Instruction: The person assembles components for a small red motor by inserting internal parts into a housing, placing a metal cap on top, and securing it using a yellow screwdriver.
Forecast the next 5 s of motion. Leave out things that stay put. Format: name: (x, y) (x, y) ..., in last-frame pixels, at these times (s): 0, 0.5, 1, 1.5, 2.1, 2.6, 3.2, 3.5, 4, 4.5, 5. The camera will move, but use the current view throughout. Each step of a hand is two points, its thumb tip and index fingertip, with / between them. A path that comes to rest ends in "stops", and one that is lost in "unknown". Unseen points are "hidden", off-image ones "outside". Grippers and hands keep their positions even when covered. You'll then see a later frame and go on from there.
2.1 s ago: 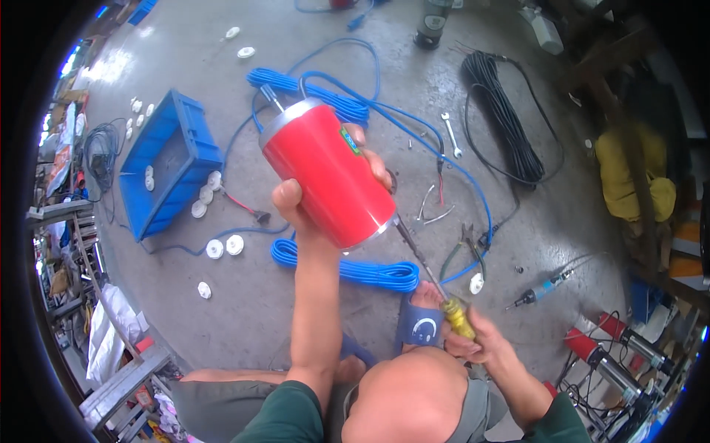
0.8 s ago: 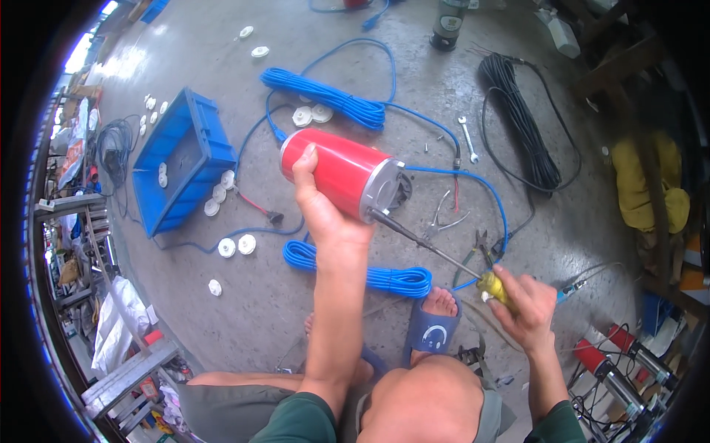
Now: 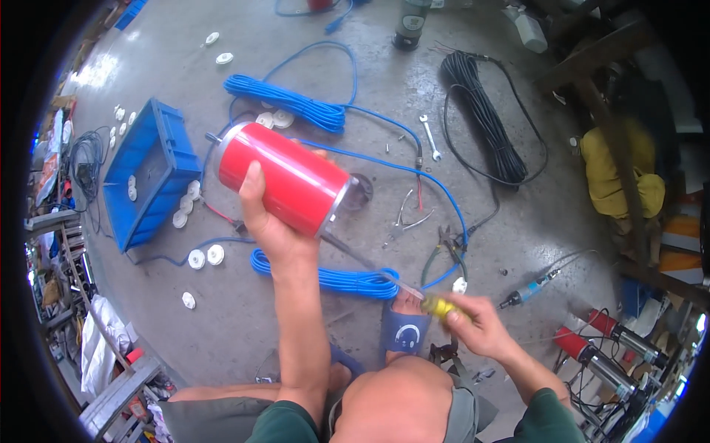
red cylindrical motor with metal caps: (283, 178) (299, 156) (327, 170) (320, 180) (297, 171) (295, 186) (283, 190) (282, 188) (311, 145) (292, 209) (306, 216)
yellow-handled screwdriver: (402, 286) (410, 282) (409, 293) (401, 286) (456, 242) (411, 239) (403, 260) (392, 287) (493, 238) (471, 184) (471, 184)
small dark metal sleeve: (504, 271) (504, 271) (504, 271) (504, 271) (504, 271) (504, 271) (504, 271) (504, 271) (493, 261) (482, 251) (470, 240)
left hand: (245, 171)/(276, 140) (276, 149)/(318, 117) (285, 169)/(337, 126) (304, 177)/(325, 134) (246, 165)/(293, 132) (249, 176)/(287, 147) (245, 195)/(278, 143) (231, 210)/(282, 120) (313, 145)/(328, 121) (320, 221)/(273, 190) (329, 228)/(294, 195)
right hand: (443, 312)/(439, 287) (438, 296)/(417, 310) (437, 307)/(431, 333) (426, 309)/(432, 319) (474, 278)/(472, 293) (440, 273)/(450, 267) (423, 284)/(442, 292) (423, 301)/(426, 334) (488, 241)/(486, 254) (501, 261)/(514, 249) (469, 246)/(468, 235)

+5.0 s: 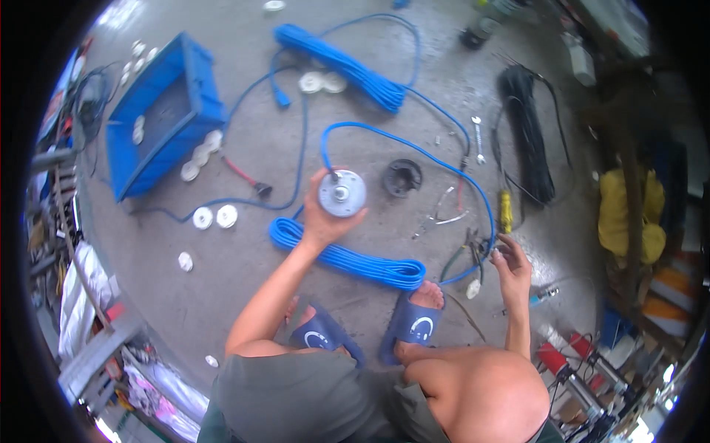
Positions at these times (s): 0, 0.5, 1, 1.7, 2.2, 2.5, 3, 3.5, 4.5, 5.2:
red cylindrical motor with metal caps: (342, 194) (323, 207) (319, 195) (327, 188) (330, 189) (329, 188) (327, 189) (332, 192) (349, 192) (351, 190)
small dark metal sleeve: (496, 248) (328, 208) (336, 205) (346, 206) (343, 205) (341, 202) (343, 203) (401, 179) (481, 150) (487, 169)
left hand: (363, 210)/(334, 170) (360, 216)/(330, 178) (346, 227)/(325, 198) (344, 231)/(330, 206) (344, 232)/(328, 205) (345, 231)/(328, 203) (348, 231)/(328, 198) (350, 226)/(327, 193) (365, 205)/(342, 171) (325, 225)/(319, 209)
right hand: (493, 253)/(494, 242) (342, 211)/(343, 197) (353, 219)/(341, 201) (355, 224)/(343, 203) (354, 224)/(341, 204) (352, 221)/(340, 205) (353, 223)/(344, 203) (348, 217)/(347, 202) (475, 149)/(476, 145) (480, 168)/(483, 165)

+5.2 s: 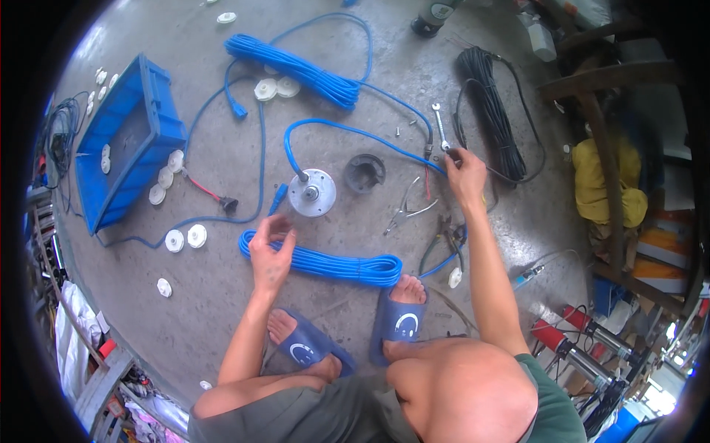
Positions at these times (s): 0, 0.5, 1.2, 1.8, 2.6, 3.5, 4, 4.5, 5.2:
coiled blue power cord with plug: (322, 264) (322, 264) (322, 264) (322, 264) (288, 256) (312, 259) stops
black socket with red wire: (229, 205) (229, 205) (229, 205) (229, 205) (227, 190) (222, 191) (220, 190) (214, 198) (224, 193)
small dark metal sleeve: (453, 155) (395, 156) (447, 137) hidden hidden hidden hidden hidden hidden
left hand: (293, 232)/(285, 217) (296, 228)/(290, 218) (305, 206)/(296, 191) (240, 229)/(235, 225) (215, 180)/(225, 181) (230, 194)/(226, 180) (208, 191)/(221, 172) (204, 193)/(215, 187) (225, 192)/(225, 177)
right hand: (446, 155)/(449, 152) (387, 159)/(392, 154) (441, 142)/(445, 136) (440, 173)/(442, 168) (253, 205)/(258, 208) (299, 209)/(315, 160) stops

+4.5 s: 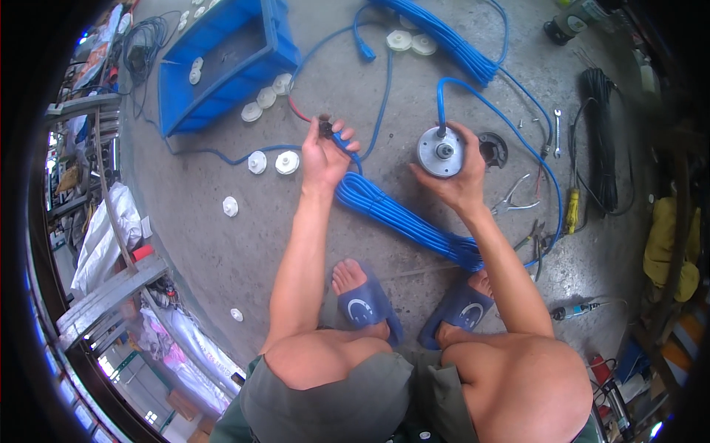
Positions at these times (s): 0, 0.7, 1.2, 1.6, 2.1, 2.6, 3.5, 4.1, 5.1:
coiled blue power cord with plug: (406, 221) (408, 222) (407, 221) (404, 221) (404, 219) (403, 220) (407, 221) (411, 222) (423, 226)
left hand: (314, 120)/(328, 117) (338, 125)/(341, 111) (337, 131)/(320, 109) (347, 138)/(344, 118) (343, 133)/(346, 121) (346, 136)/(351, 120) (342, 127)/(343, 119) (336, 118)/(348, 115) (330, 118)/(339, 114)
right hand: (416, 167)/(449, 124) (418, 166)/(450, 124) (418, 164)/(452, 121) (417, 163)/(451, 122) (417, 163)/(452, 122) (420, 164)/(453, 123) (415, 155)/(463, 129) (419, 159)/(460, 125) (483, 162)/(508, 132)

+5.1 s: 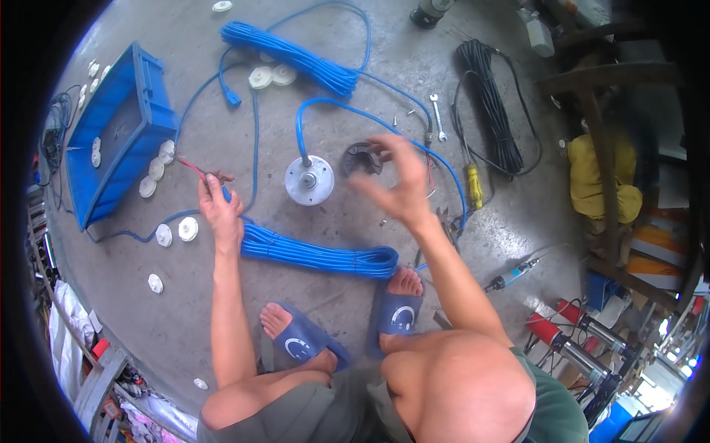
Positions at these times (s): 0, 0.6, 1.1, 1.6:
black socket with red wire: (212, 181) (197, 184) (213, 191) (213, 191)
small dark metal sleeve: hidden (457, 127) (438, 116) (443, 142)
left hand: (211, 176)/(218, 169) (220, 189)/(197, 176) (275, 206)/(264, 172) (306, 193)/(298, 175)
right hand: (355, 176)/(372, 138) (451, 130)/(452, 125) (432, 117)/(435, 111) (437, 140)/(439, 137)

